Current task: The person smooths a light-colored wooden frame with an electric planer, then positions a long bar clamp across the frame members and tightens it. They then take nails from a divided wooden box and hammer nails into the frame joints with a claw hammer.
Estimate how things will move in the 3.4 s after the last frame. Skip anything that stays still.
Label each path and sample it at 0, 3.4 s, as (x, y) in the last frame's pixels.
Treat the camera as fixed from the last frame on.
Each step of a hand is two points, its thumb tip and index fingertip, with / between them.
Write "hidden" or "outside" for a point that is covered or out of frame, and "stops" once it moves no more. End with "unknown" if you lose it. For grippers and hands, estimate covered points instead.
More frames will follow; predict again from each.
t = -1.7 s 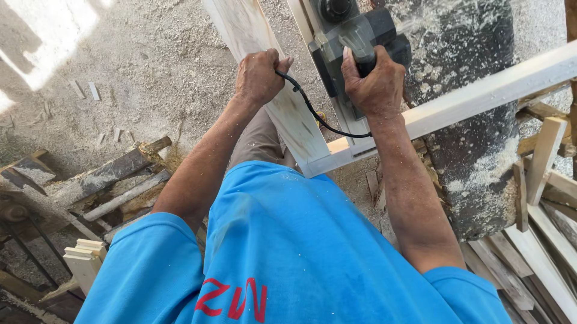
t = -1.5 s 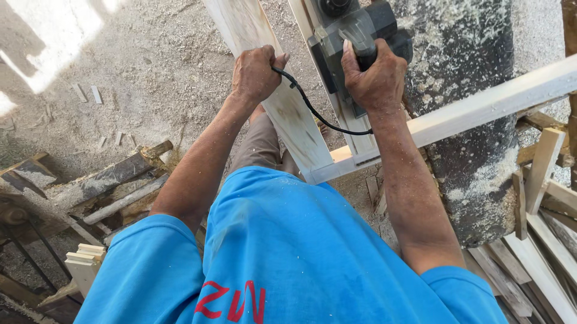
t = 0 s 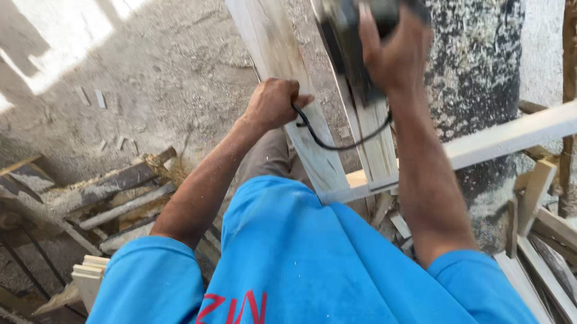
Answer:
dark green electric planer: (362, 36) outside
black power cord: (326, 147) (311, 101)
left hand: (310, 97)/(291, 103) (270, 27)/(255, 44)
right hand: (363, 10)/(382, 8) outside

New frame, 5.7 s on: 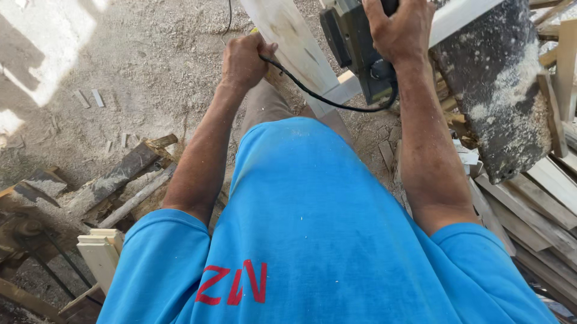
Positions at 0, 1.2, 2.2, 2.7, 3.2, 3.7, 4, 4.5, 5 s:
dark green electric planer: hidden (393, 57) outside outside outside (392, 86) (366, 40) outside outside
black power cord: (325, 100) (360, 125) outside outside (291, 16) (367, 143) (347, 111) (313, 42) outside
left hand: (275, 45)/(260, 56) (323, 89)/(309, 87) outside outside outside (340, 109)/(327, 108) (322, 71)/(308, 73) (283, 4)/(270, 11) outside

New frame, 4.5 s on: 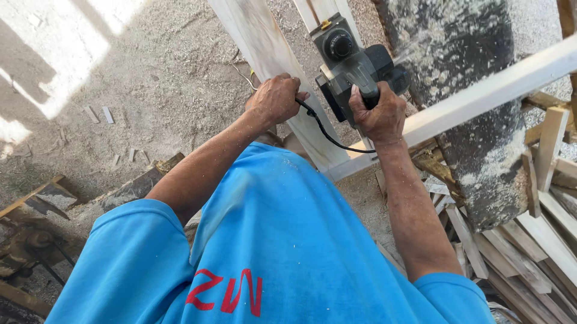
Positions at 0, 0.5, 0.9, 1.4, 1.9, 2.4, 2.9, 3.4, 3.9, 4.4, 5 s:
dark green electric planer: (357, 72) outside outside outside (294, 89) (208, 58) outside outside outside outside outside
black power cord: (332, 140) (297, 83) (277, 50) (263, 57) (240, 135) (155, 96) (8, 1) outside outside outside outside
left hand: (306, 94)/(293, 95) (272, 40)/(258, 45) (249, 13)/(237, 21) (221, 14)/(206, 23) (221, 64)/(210, 57) (140, 19)/(125, 5) outside outside outside outside outside
right hand: (353, 89)/(368, 93) outside outside outside (301, 70)/(308, 92) (207, 41)/(222, 66) outside/(119, 1) outside outside outside outside

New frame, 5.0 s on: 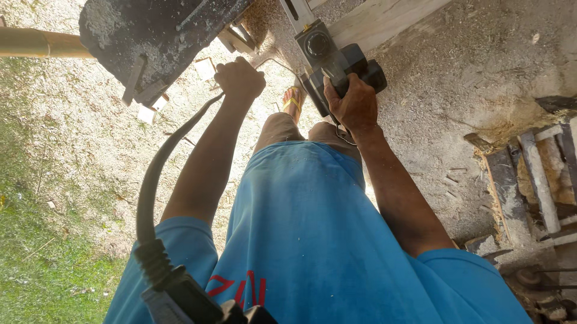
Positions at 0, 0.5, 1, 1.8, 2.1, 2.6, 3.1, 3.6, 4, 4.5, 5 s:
dark green electric planer: (337, 70) (325, 39) (318, 38) (511, 67) (478, 70) (359, 93) (343, 78) (333, 60) (323, 38) (305, 7) (336, 16)
black power cord: (185, 128) (177, 126) (194, 145) (238, 60) (238, 60) (202, 103) (181, 90) (187, 119) (184, 115) (230, 121) (210, 104)
left hand: (261, 72)/(239, 67) (255, 80)/(232, 78) (262, 79)/(236, 71) (312, 76)/(294, 27) (290, 51)/(268, 23) (273, 76)/(259, 74) (260, 70)/(246, 67) (257, 73)/(240, 69) (265, 75)/(248, 68) (280, 71)/(267, 70) (306, 73)/(285, 65)
right hand: (324, 82)/(342, 86) (311, 47)/(327, 51) (324, 7)/outside (496, 52)/(506, 60) (459, 67)/(473, 70) (351, 101)/(365, 102) (334, 85)/(347, 87) (323, 66)/(338, 70) (311, 41)/(328, 45) outside outside

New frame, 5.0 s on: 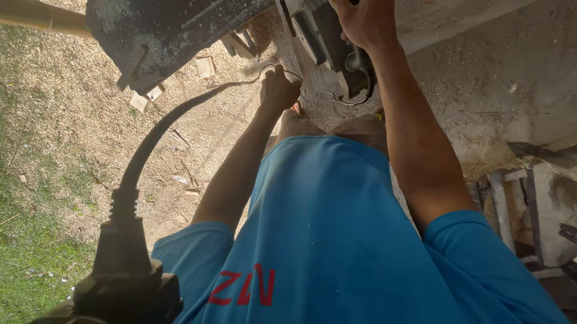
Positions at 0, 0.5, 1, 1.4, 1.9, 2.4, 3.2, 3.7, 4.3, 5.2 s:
dark green electric planer: (329, 38) (506, 79) outside outside outside outside outside outside outside outside
black power cord: (198, 99) outside stops
left hand: (299, 85)/(280, 74) (368, 70)/(320, 61) (516, 46)/outside outside (539, 8)/outside (523, 17)/outside outside outside/(454, 6) (476, 4)/(451, 15) unknown
right hand: outside/(335, 1) (517, 59)/(516, 76) outside outside outside outside outside outside outside outside

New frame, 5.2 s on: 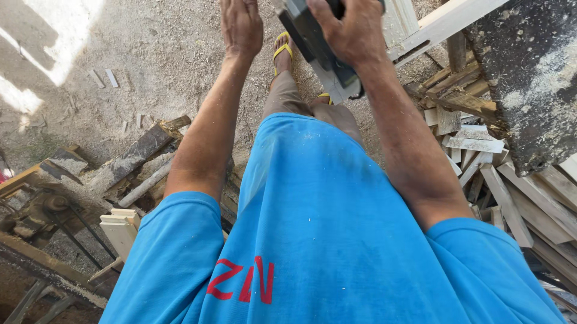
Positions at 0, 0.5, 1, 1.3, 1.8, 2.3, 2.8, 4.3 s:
dark green electric planer: (323, 40) (426, 113) (443, 129) (469, 120) (566, 74) outside outside outside
light-colored wooden frame: (415, 31) (415, 31) (415, 31) (415, 31) (415, 31) (447, 9) outside outside
right hand: (324, 10)/(333, 4) (444, 91)/(437, 110) (459, 116)/(456, 125) (492, 106)/(489, 115) (570, 66)/outside outside (465, 32)/(479, 20) (393, 32)/(400, 10)

